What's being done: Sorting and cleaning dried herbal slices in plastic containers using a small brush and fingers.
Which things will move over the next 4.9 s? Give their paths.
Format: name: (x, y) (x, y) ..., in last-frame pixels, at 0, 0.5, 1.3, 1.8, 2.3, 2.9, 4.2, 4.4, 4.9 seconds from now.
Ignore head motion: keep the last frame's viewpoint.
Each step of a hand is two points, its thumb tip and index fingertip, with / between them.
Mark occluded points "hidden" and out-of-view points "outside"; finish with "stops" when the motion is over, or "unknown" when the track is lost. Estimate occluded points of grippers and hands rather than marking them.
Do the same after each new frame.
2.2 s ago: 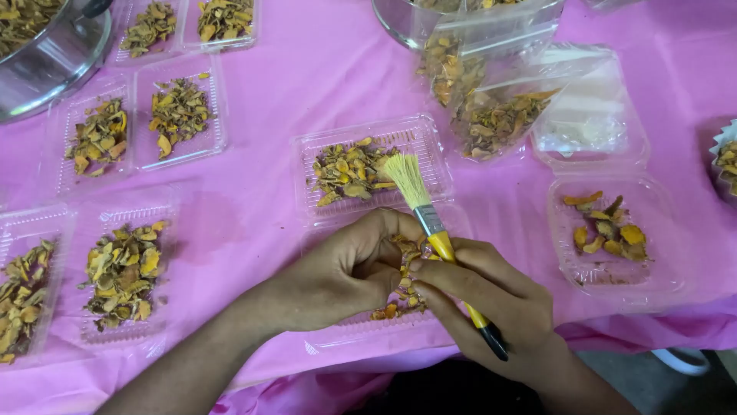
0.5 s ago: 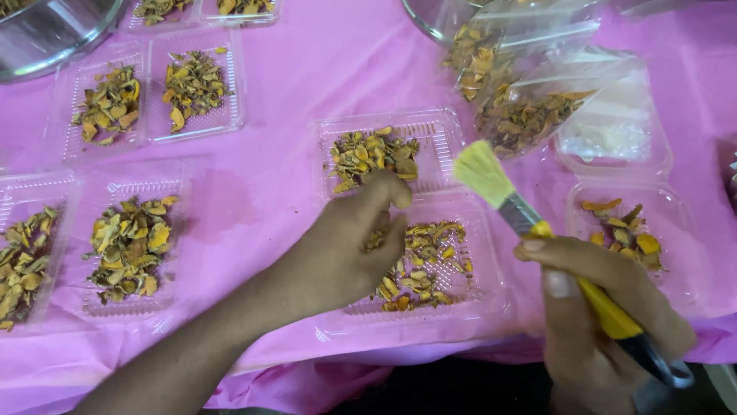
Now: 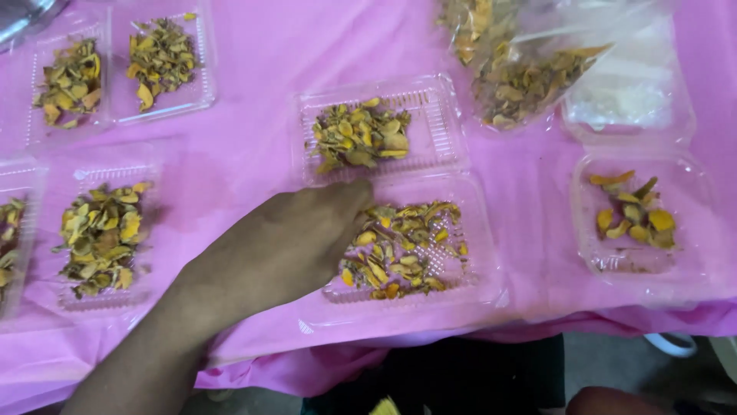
small yellow-handled brush: (386, 408) (525, 267) (522, 246) (517, 241) (469, 212) (443, 205) (451, 230) (446, 219) (509, 308)
dried herbal slice: hidden hidden hidden hidden (411, 224) (403, 231) (408, 236) (405, 223) (399, 206)
left hand: (353, 220)/(354, 232) (324, 249)/(343, 251) (349, 256)/(410, 232) (379, 254)/(389, 252) (402, 227)/(394, 241) (399, 240)/(383, 259) (398, 234)/(397, 247) (398, 233)/(393, 249) (395, 225)/(374, 240)
right hand: (545, 404)/(508, 390) (541, 294)/(515, 275) (529, 254)/(522, 227) (525, 252)/(512, 225) (422, 250)/(426, 218) (410, 228)/(410, 224) (422, 241)/(416, 232) (416, 229)/(413, 214) (524, 312)/(494, 269)

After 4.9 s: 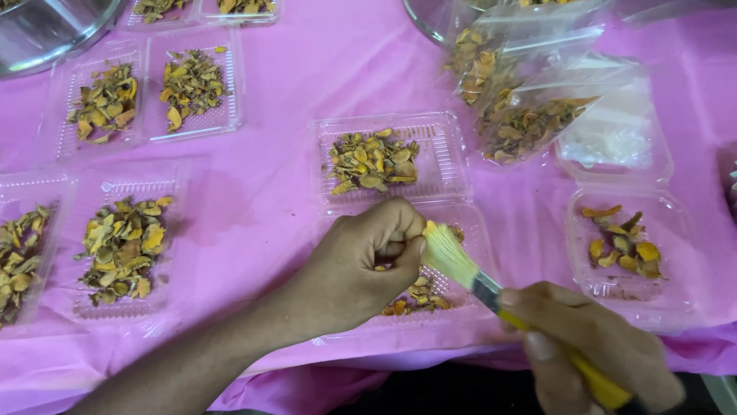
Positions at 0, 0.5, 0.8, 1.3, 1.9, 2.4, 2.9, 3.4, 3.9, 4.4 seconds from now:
small yellow-handled brush: (530, 325) (498, 240) (614, 247) (667, 257) (476, 270) (467, 274) (470, 277) (553, 334) (465, 255) (476, 248)
dried herbal slice: (430, 229) (437, 239) (562, 235) hidden hidden hidden hidden hidden hidden hidden
dried herbal slice: hidden hidden hidden hidden (432, 271) (425, 251) (429, 251) (422, 233) (421, 239) (427, 257)
left hand: (424, 246)/(407, 258) (429, 254)/(428, 264) (412, 281)/(402, 282) (396, 294)/(380, 298) (423, 280)/(415, 282) (418, 239)/(415, 254) (424, 253)/(422, 263) (416, 238)/(408, 258) (421, 245)/(416, 263) (421, 261)/(420, 276)
right hand: (544, 330)/(516, 289) (466, 263)/(462, 235) (565, 238)/(574, 234) (641, 253)/(628, 240) (441, 284)/(440, 271) (441, 275)/(441, 265) (440, 275)/(444, 263) (556, 357)/(536, 296) (432, 274)/(435, 247) (429, 270)/(440, 254)

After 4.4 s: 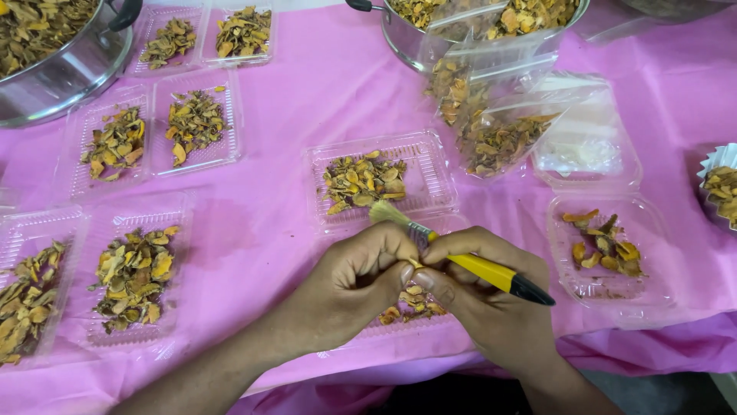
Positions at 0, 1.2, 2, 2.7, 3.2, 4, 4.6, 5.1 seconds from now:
small yellow-handled brush: (458, 252) (480, 258) (648, 274) (490, 332) (519, 328) (499, 286) (464, 280) (505, 336)
dried herbal slice: (415, 264) (445, 239) hidden hidden hidden hidden hidden hidden
dried herbal slice: hidden hidden hidden (396, 253) (407, 252) (425, 275) (417, 262) (407, 248)
left hand: (410, 268)/(408, 281) (405, 268)/(402, 275) (356, 284)/(348, 293) (395, 264)/(389, 277) (400, 255)/(392, 274) (416, 274)/(418, 293) (411, 263)/(403, 282) (399, 249)/(393, 271)
right hand: (417, 276)/(426, 260) (469, 252)/(469, 241) (617, 258)/(613, 247) (492, 338)/(481, 296) (498, 333)/(477, 319) (446, 287)/(456, 282) (419, 277)/(422, 271) (524, 338)/(467, 323)

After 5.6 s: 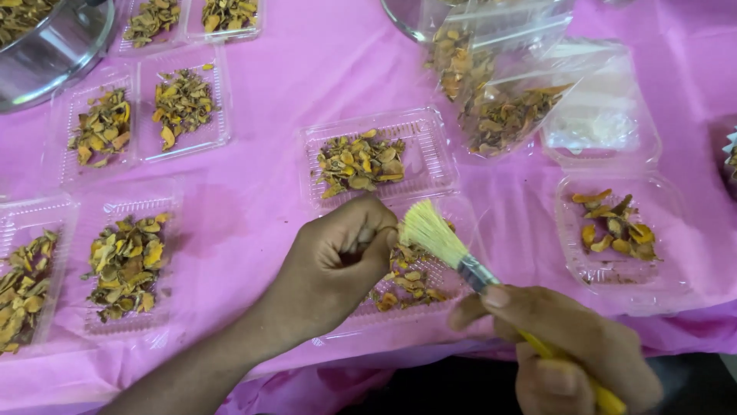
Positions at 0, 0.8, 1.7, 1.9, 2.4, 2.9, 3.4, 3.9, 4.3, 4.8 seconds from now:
small yellow-handled brush: (514, 316) (645, 228) (463, 260) (464, 252) (468, 257) (451, 244) (539, 313) (537, 323) (500, 262) (470, 256)
dried herbal slice: (402, 232) (594, 208) hidden hidden hidden hidden hidden hidden hidden hidden
dried herbal slice: hidden hidden (425, 264) (423, 262) (421, 266) (409, 249) (408, 240) (404, 243) (409, 246) (423, 261)
left hand: (393, 237)/(386, 257) (352, 252)/(349, 262) (414, 279)/(398, 283) (411, 283)/(404, 282) (409, 281)/(406, 285) (401, 258)/(397, 270) (403, 246)/(386, 270) (398, 250)/(390, 274) (404, 249)/(387, 277) (410, 266)/(417, 263)
right hand: (523, 348)/(481, 293) (599, 225)/(601, 216) (430, 286)/(434, 259) (440, 270)/(429, 250) (444, 277)/(429, 268) (420, 251)/(416, 248) (532, 324)/(501, 275) (532, 312)/(508, 278) (483, 282)/(460, 255) (437, 271)/(432, 259)

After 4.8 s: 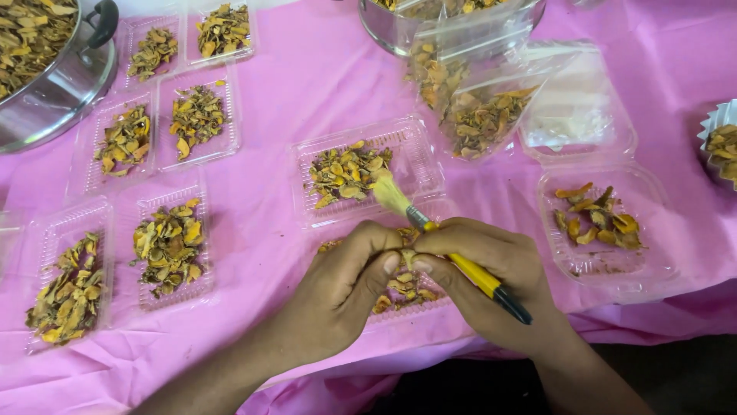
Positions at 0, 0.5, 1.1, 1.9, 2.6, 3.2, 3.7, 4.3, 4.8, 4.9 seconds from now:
small yellow-handled brush: (449, 249) (481, 255) (507, 274) (672, 217) (485, 247) (434, 227) (438, 225) (479, 304) (433, 246) (444, 244)
dried herbal slice: (407, 256) (393, 246) (399, 255) hidden hidden hidden hidden hidden hidden hidden
dried herbal slice: hidden hidden hidden hidden (422, 233) (397, 238) (390, 232) (383, 231) (394, 237) (397, 242)
left hand: (394, 261)/(402, 259) (388, 251)/(383, 260) (388, 259)/(385, 270) (396, 259)/(406, 249) (415, 235)/(391, 252) (390, 246)/(378, 263) (387, 238)/(365, 260) (381, 237)/(355, 259) (386, 247)/(376, 269) (389, 248)/(388, 259)
right hand: (419, 264)/(414, 254) (463, 263)/(457, 226) (488, 275)/(462, 249) (641, 201)/(629, 193) (465, 251)/(443, 239) (406, 236)/(403, 227) (425, 228)/(420, 213) (466, 295)/(444, 275) (400, 254)/(403, 230) (409, 246)/(409, 230)

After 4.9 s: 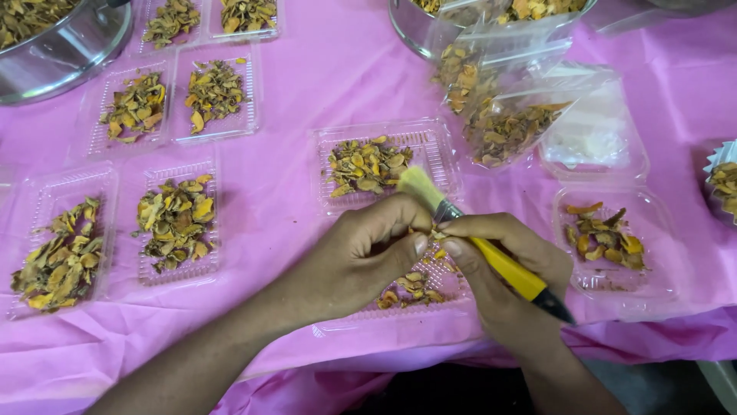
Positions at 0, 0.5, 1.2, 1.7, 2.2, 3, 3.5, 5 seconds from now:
small yellow-handled brush: (480, 243) (499, 247) (508, 290) (624, 260) (658, 276) (558, 281) (490, 262) (532, 324)
dried herbal slice: hidden hidden hidden hidden hidden hidden (446, 262) (433, 232)
left hand: (429, 241)/(425, 252) (420, 236)/(411, 251) (419, 242)/(412, 256) (421, 251)/(414, 258) (407, 256)/(406, 260) (421, 250)/(409, 261) (442, 261)/(435, 281) (426, 236)/(419, 258)
right hand: (444, 242)/(445, 226) (480, 242)/(471, 239) (488, 277)/(464, 257) (585, 232)/(590, 227) (635, 247)/(622, 235) (537, 268)/(519, 259) (456, 260)/(452, 251) (507, 304)/(494, 289)

